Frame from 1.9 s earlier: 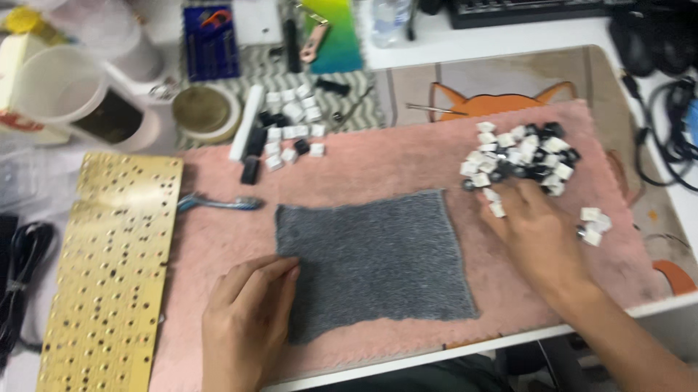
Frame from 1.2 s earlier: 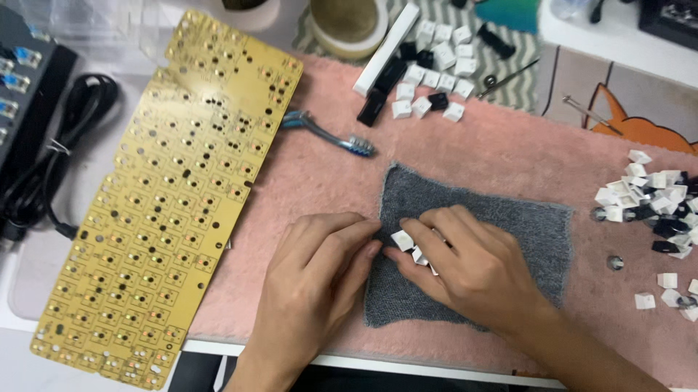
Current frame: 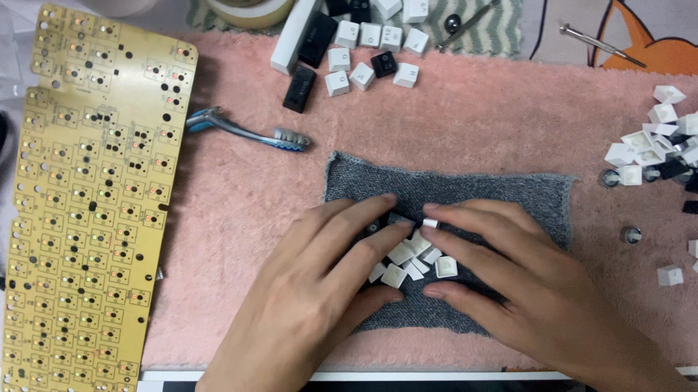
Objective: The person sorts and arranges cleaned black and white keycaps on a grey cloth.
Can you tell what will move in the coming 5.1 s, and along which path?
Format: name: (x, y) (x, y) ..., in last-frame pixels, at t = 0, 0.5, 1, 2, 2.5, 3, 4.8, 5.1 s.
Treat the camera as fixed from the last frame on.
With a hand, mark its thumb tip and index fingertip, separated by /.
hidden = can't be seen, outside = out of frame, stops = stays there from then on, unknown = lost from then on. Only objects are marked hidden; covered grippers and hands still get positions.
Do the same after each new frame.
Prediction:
handful of mostly white keycaps: (410, 253) (408, 248) (407, 245) (397, 245) (395, 249) (406, 246) stops
single white keycap: hidden hidden hidden hidden hidden (377, 228) outside outside
left hand: (400, 284)/(406, 225) (418, 297)/(412, 212) (398, 292)/(399, 216) (376, 279)/(364, 262) (386, 306)/(376, 261) (343, 274)/(339, 231) (290, 165)/(316, 199) (300, 201)/(308, 193)
right hand: (426, 296)/(416, 232) (428, 284)/(426, 236) (435, 277)/(445, 252) (412, 264)/(402, 248) (405, 257)/(404, 254) (361, 236)/(360, 229) outside outside

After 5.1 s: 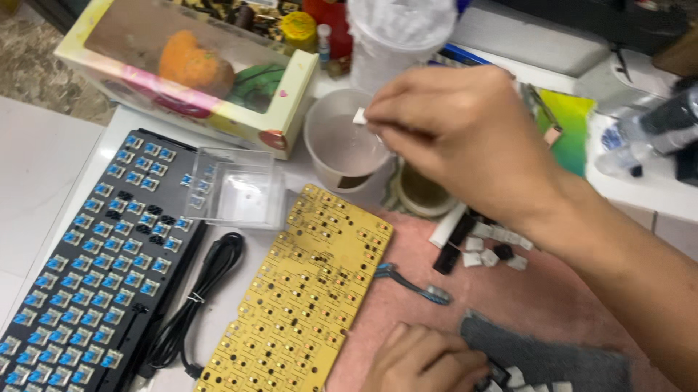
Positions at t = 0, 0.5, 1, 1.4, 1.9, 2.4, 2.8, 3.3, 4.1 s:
handful of mostly white keycaps: (518, 383) (518, 383) outside outside outside outside outside outside outside
single white keycap: (361, 117) (537, 386) (541, 389) (566, 391) (566, 391) (566, 391) (566, 391) (566, 391) hidden
left hand: (486, 365)/(485, 357) (488, 370)/(490, 356) outside/(536, 390) (515, 377)/(527, 363) (521, 366)/(539, 360) (513, 365)/(535, 359) (517, 384)/(536, 369) outside/(560, 387) outside/(602, 389)
right hand: (370, 132)/(367, 120) outside outside outside outside outside outside outside outside

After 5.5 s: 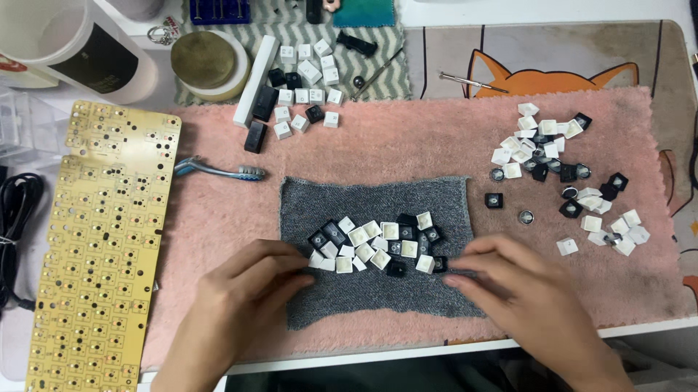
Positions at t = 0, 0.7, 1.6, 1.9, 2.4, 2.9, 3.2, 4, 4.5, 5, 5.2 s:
grey knitted cloth: (377, 250) (377, 246) (379, 225) (380, 219) (376, 214) (377, 218) (379, 219) (378, 231) (376, 232) stops
left hand: (308, 282)/(306, 267) (306, 325)/(299, 316) (303, 203)/(284, 215) (305, 189)/(282, 201) (331, 213)/(344, 194) (406, 237)/(401, 187) (387, 234)/(403, 201) (368, 288)/(369, 244) (352, 295)/(353, 246) (358, 310)/(356, 253) (348, 283)/(354, 253)
right hand: (452, 287)/(449, 273) (467, 317)/(464, 315) (457, 222)/(451, 213) (454, 202)/(451, 194) (451, 205)/(416, 185) (448, 213)/(410, 189) (410, 255)/(410, 207) (411, 282)/(405, 235) (408, 295)/(396, 250) (405, 298)/(393, 259) (412, 283)/(396, 260)

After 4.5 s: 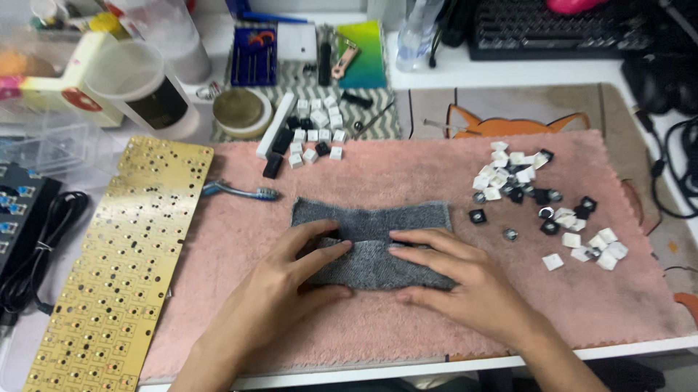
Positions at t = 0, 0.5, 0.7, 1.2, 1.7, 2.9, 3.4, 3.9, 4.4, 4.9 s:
grey knitted cloth: (371, 248) (371, 259) (371, 256) (371, 254) (372, 250) (376, 245) (372, 243) (369, 244) (368, 243) (374, 234)
left hand: (348, 293)/(349, 244) (352, 304)/(351, 253) (343, 278)/(349, 253) (337, 272)/(349, 262) (336, 255)/(338, 256) (367, 239)/(370, 236) (362, 236)/(369, 234) (353, 288)/(356, 246) (343, 265)/(349, 246) (333, 238)/(331, 231)
right hand: (400, 297)/(387, 251) (396, 297)/(384, 258) (402, 281)/(387, 259) (411, 270)/(396, 251) (416, 257)/(406, 243) (410, 243)/(390, 239) (409, 247)/(382, 247) (419, 286)/(396, 255) (418, 279)/(404, 252) (431, 261)/(432, 230)

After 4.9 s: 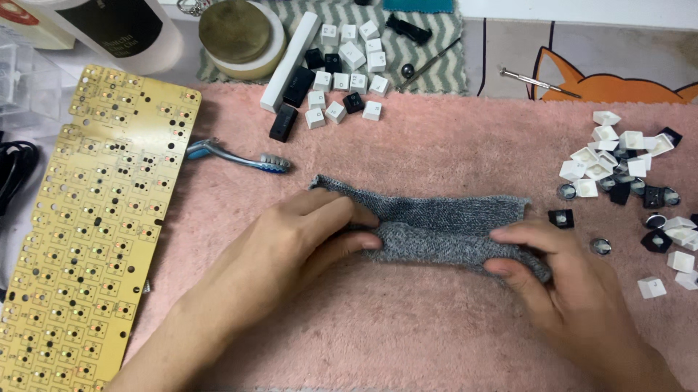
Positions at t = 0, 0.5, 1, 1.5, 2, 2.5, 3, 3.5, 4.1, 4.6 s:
grey knitted cloth: (425, 233) (424, 221) (421, 222) (421, 225) (417, 225) (414, 225) (426, 234) (422, 245) (419, 244) (415, 265)
left hand: (373, 244)/(369, 229) (298, 235)/(354, 184) (288, 237)/(325, 218) (309, 235)/(350, 216) (328, 244)/(309, 209) (318, 233)/(322, 228) (319, 245)/(330, 209) (312, 252)/(355, 225) (328, 260)/(326, 230) (285, 278)/(278, 225)
right hand: (495, 271)/(504, 230) (513, 257)/(492, 200) (518, 270)/(504, 218) (530, 253)/(514, 222) (525, 255)/(511, 245) (525, 253)/(508, 241) (527, 260)/(534, 215) (513, 279)/(509, 252) (504, 274)/(515, 245) (559, 285)/(569, 264)

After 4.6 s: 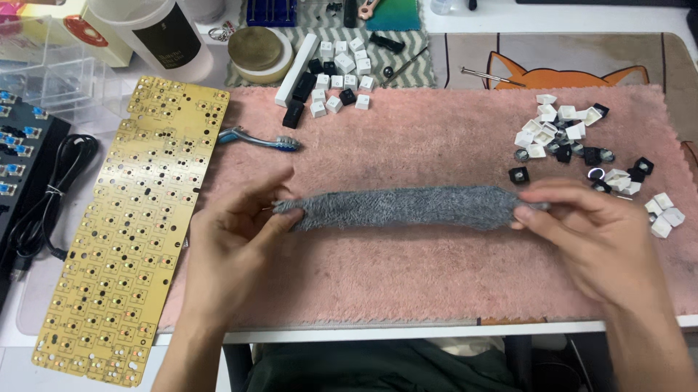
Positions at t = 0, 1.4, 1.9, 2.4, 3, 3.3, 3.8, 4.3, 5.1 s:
grey knitted cloth: (404, 207) (400, 215) (430, 247) (394, 215) (408, 222) (411, 231) (418, 204) (405, 204) (430, 217)
left hand: (301, 218)/(295, 175) (280, 219)/(282, 204) (279, 225)/(277, 210) (278, 222)/(274, 203) (280, 227)/(282, 215) (278, 224)/(275, 213) (272, 215)/(268, 207) (275, 214)/(278, 207) (265, 226)/(263, 223)
right hand: (521, 221)/(526, 201) (561, 234)/(548, 207) (551, 238)/(539, 230) (529, 234)/(519, 219) (583, 238)/(571, 214) (547, 228)/(538, 215) (588, 211)/(580, 197) (553, 204)/(541, 199) (584, 208)/(574, 193)

